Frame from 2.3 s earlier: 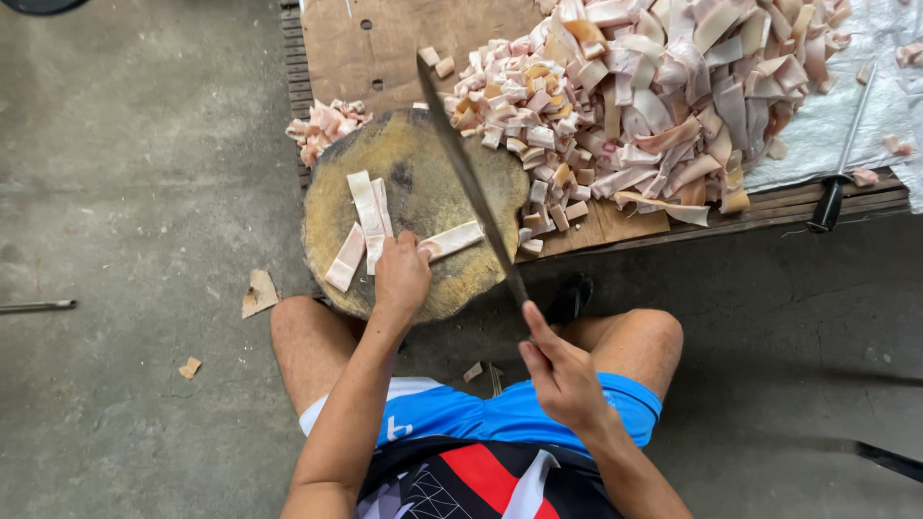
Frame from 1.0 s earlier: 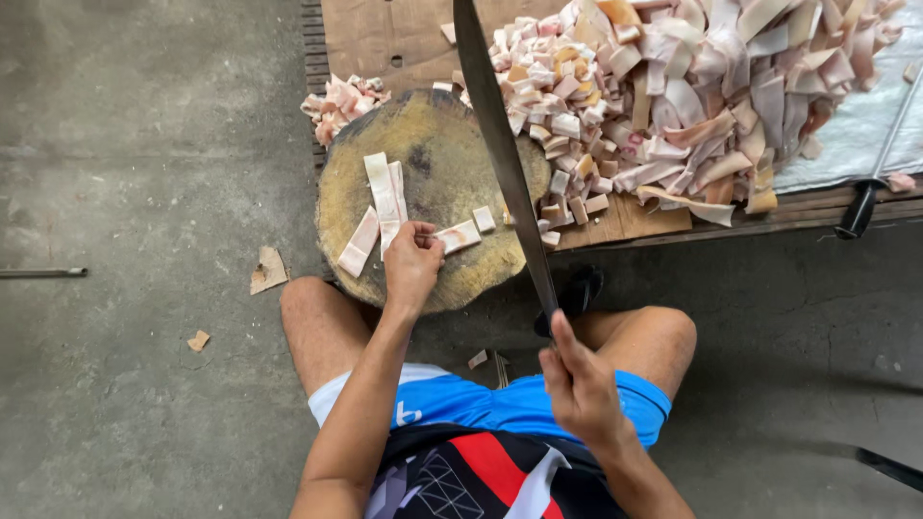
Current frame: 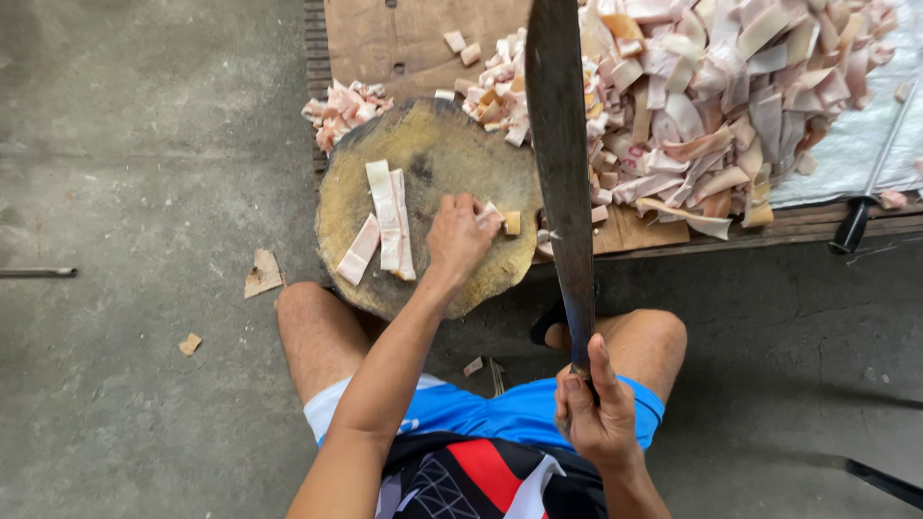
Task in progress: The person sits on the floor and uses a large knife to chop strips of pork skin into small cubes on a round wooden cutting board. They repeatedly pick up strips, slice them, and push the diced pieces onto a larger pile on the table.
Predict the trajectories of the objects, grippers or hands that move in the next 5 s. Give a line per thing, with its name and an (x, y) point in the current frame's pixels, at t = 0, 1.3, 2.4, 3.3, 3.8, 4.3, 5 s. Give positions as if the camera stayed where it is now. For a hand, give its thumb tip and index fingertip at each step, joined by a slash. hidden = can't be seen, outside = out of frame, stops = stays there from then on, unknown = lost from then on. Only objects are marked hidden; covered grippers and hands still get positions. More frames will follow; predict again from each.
large knife: (562, 180) (469, 242) (471, 204) (625, 200) (501, 249) (506, 246) (510, 246)
pale pork skin strip: (486, 216) (447, 249) (452, 253) hidden hidden hidden hidden
long white pork skin strip: (385, 209) (385, 209) (385, 209) (385, 209) (383, 191) (390, 152) (421, 194)
long pork skin strip with tan rind: (402, 221) (402, 221) (402, 221) (402, 221) (402, 246) (403, 187) (354, 175)
handful of diced pork skin: hidden hidden (486, 231) (490, 204) (537, 159) stops
left hand: (497, 222)/(475, 214) (435, 243)/(429, 231) (463, 247)/(439, 216) (499, 212)/(476, 188) (396, 201)/(368, 193) (381, 172)/(374, 176) (394, 192)/(396, 170)
right hand: (568, 384)/(596, 338) (525, 362)/(522, 320) (516, 323)/(518, 283) (606, 338)/(632, 298) (533, 358)/(538, 317) (532, 350)/(539, 310) (536, 349)/(543, 308)

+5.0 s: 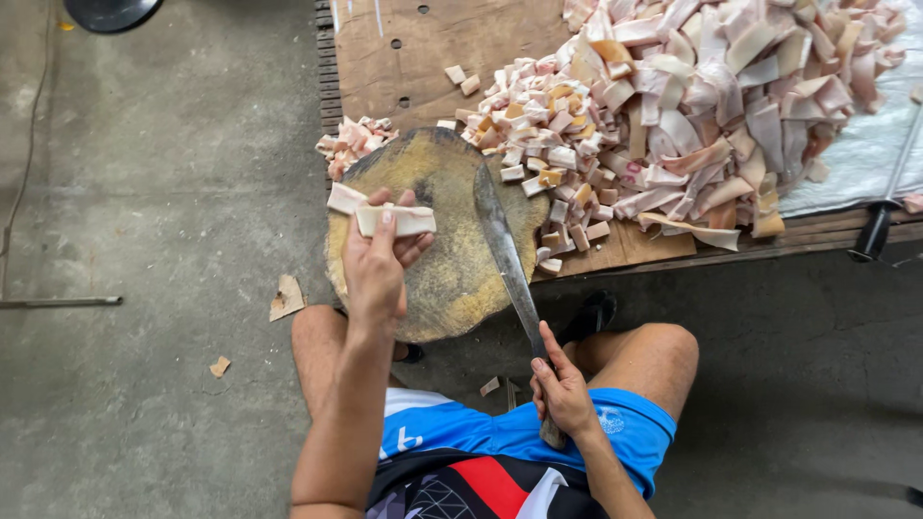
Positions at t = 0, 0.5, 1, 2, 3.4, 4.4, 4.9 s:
large knife: (508, 262) (464, 246) (440, 290) (505, 180) (503, 174) (504, 204) (487, 250)
long white pork skin strip: (397, 221) (361, 289) (341, 293) (448, 236) (465, 235) (476, 227) (463, 241)
long pork skin strip with tan rind: (349, 200) (389, 209) stops
left hand: (383, 217)/(386, 195) (341, 301)/(347, 277) (325, 297)/(334, 270) (411, 258)/(411, 245) (444, 239)/(443, 230) (452, 228)/(452, 226) (445, 228)/(448, 228)
right hand: (535, 365)/(542, 323) (530, 394)/(530, 348) (513, 392)/(504, 346) (546, 366)/(560, 322) (540, 348)/(553, 309) (536, 338)/(543, 295) (517, 348)/(523, 306)

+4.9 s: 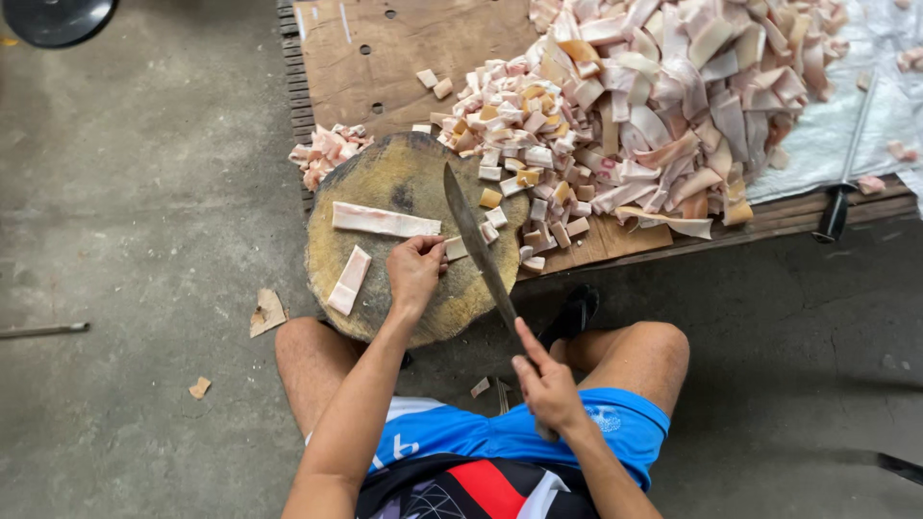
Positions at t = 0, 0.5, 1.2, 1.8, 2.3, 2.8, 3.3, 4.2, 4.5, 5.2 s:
large knife: (482, 257) (514, 232) (478, 238) (476, 226) (453, 244) (445, 242) (462, 193) (430, 269) (445, 212) (436, 244)
long white pork skin strip: (457, 248) (486, 227) hidden hidden hidden hidden hidden hidden hidden hidden
long pork skin strip with tan rind: (387, 221) (387, 221) (452, 254) (422, 254) (419, 257) (419, 266) (414, 270) (412, 278) (394, 273) (394, 273)
short pink pork skin strip: (349, 280) (349, 280) (349, 280) (349, 280) (349, 280) (349, 280) (349, 280) (349, 280) (349, 280) (366, 300)
left hand: (439, 236)/(441, 235) (454, 224)/(456, 207) (425, 265)/(434, 255) (399, 286)/(387, 266) (391, 275)/(382, 261) (396, 277)/(390, 271) (397, 277)/(392, 271) (404, 279)/(398, 274) (376, 282)/(373, 267) (360, 309)/(347, 300)
right hand: (515, 352)/(520, 311) (538, 368)/(549, 322) (530, 371)/(532, 327) (526, 359)/(527, 318) (502, 353)/(502, 311) (496, 366)/(491, 329) (520, 384)/(530, 345) (480, 362)/(474, 327) (512, 391)/(517, 348) (504, 378)/(498, 335)

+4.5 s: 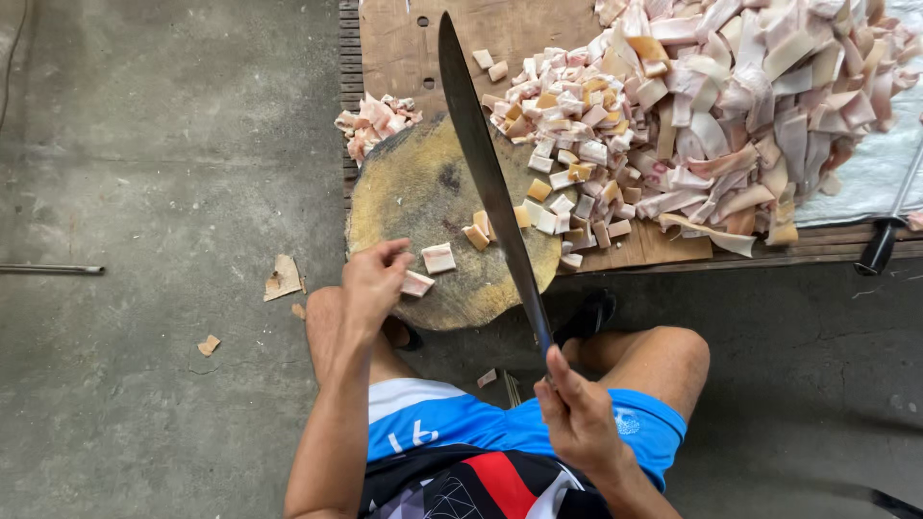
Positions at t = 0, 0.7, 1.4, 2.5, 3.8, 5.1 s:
large knife: (495, 195) (475, 226) (545, 170) (478, 201) (685, 229) (557, 229)
short pink pork skin strip: (412, 284) (411, 273) (461, 257) (457, 254) hidden hidden
left hand: (409, 258)/(406, 243) (388, 283)/(375, 272) (436, 264)/(433, 260) (436, 255)/(432, 253) (615, 112)/(608, 95) (429, 244)/(427, 197)
right hand: (538, 383)/(552, 340) (528, 370)/(528, 326) (563, 373)/(585, 330) (526, 342)/(529, 295) (624, 346)/(660, 318) (568, 358)/(582, 314)

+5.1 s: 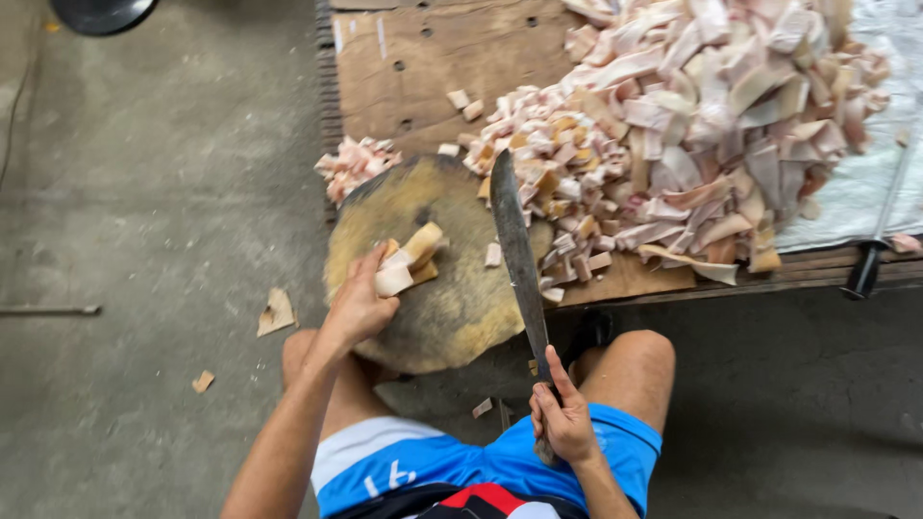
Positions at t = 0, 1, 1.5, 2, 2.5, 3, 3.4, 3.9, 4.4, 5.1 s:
large knife: (519, 264) (491, 300) (492, 294) (490, 299) (446, 287) (442, 293) (486, 325) (499, 282) (505, 285) (502, 293)
long tan pork skin strip: (420, 245) (401, 254) (416, 249) (397, 234) (395, 244) stops
folded tan and white pork skin strip: (394, 274) (370, 211) (367, 221) (367, 221) (367, 221) (367, 221) (367, 221) hidden hidden hidden
bunch of pink pork skin strips: hidden hidden hidden hidden (646, 209) (652, 225) (646, 84) (384, 219) (377, 249) (360, 248)
cream pork skin strip: hidden hidden hidden hidden hidden hidden hidden hidden (433, 231) (494, 253)
left hand: (393, 290)/(389, 245) (362, 212)/(367, 183) (400, 267)/(398, 250) (386, 264)/(380, 238) (625, 259)/(647, 212) (638, 238)/(633, 217) (650, 96)/(642, 75) (406, 199)/(398, 175) (385, 225)/(375, 205) (462, 243)/(456, 259)
right hand: (538, 391)/(549, 346) (517, 401)/(525, 356) (524, 390)/(521, 360) (516, 398)/(516, 362) (490, 390)/(486, 369) (479, 395)/(473, 379) (501, 375)/(492, 351) (525, 384)/(521, 353) stops

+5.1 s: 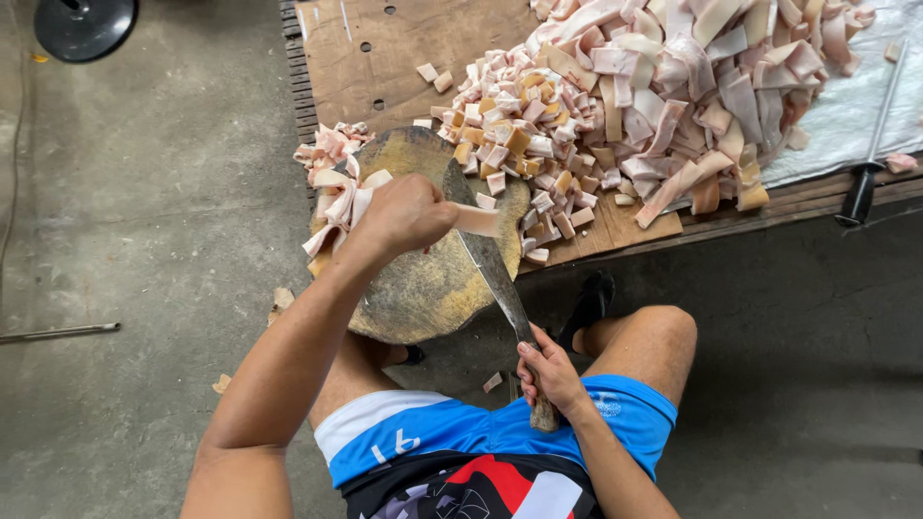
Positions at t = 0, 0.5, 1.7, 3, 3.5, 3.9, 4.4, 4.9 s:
large knife: (490, 264) (479, 245) (465, 210) (457, 238) (471, 246) (462, 246) (479, 199) (469, 212)
cream pork skin strip: (473, 219) (439, 285) (443, 281) (448, 264) (433, 271) (445, 262) (443, 266) (433, 259)
left hand: (440, 210)/(437, 228) (402, 295)/(410, 285) (423, 287)/(430, 280) (428, 280)/(421, 257) (418, 273)/(414, 255) (425, 271)/(405, 254) (427, 274)/(423, 267) (419, 271)/(417, 268)
right hand: (523, 346)/(517, 320) (524, 371)/(534, 324) (520, 370)/(525, 327) (503, 383)/(510, 346) (513, 356)/(515, 319) (507, 366)/(507, 326) (524, 407)/(542, 371) (520, 374)/(523, 329)

